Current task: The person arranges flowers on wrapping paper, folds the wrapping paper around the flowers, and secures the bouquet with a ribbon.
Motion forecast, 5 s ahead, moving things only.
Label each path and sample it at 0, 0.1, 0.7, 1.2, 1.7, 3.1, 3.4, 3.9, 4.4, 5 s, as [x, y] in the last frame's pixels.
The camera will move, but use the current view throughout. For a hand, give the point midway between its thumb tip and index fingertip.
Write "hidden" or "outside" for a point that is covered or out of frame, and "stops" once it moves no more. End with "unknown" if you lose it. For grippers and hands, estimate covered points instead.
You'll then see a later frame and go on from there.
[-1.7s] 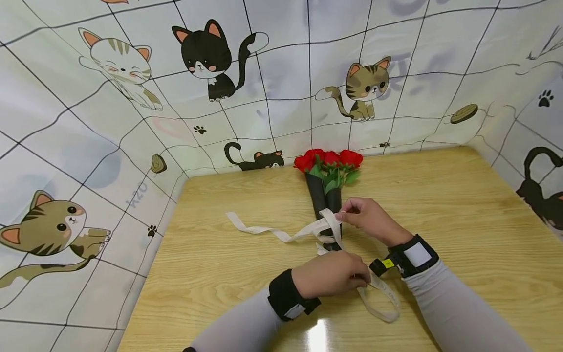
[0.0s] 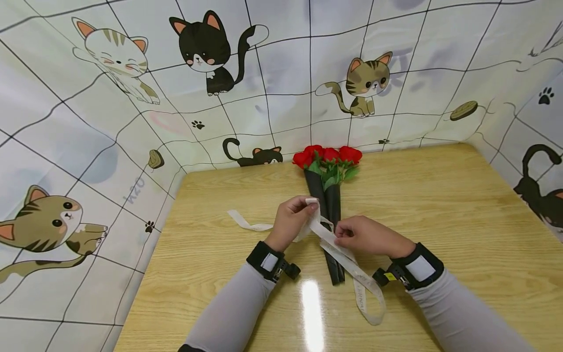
white ribbon: [322, 231] [323, 229] [322, 230] [321, 231] [324, 230] [342, 231] [341, 233] stops
left hand: [322, 205] [322, 205] [328, 211] [327, 210] [325, 210] [295, 224] [291, 226] [286, 229] [280, 232] [280, 233]
right hand: [340, 241] [340, 237] [323, 225] [324, 221] [328, 215] [385, 222] [389, 224] [392, 227] stops

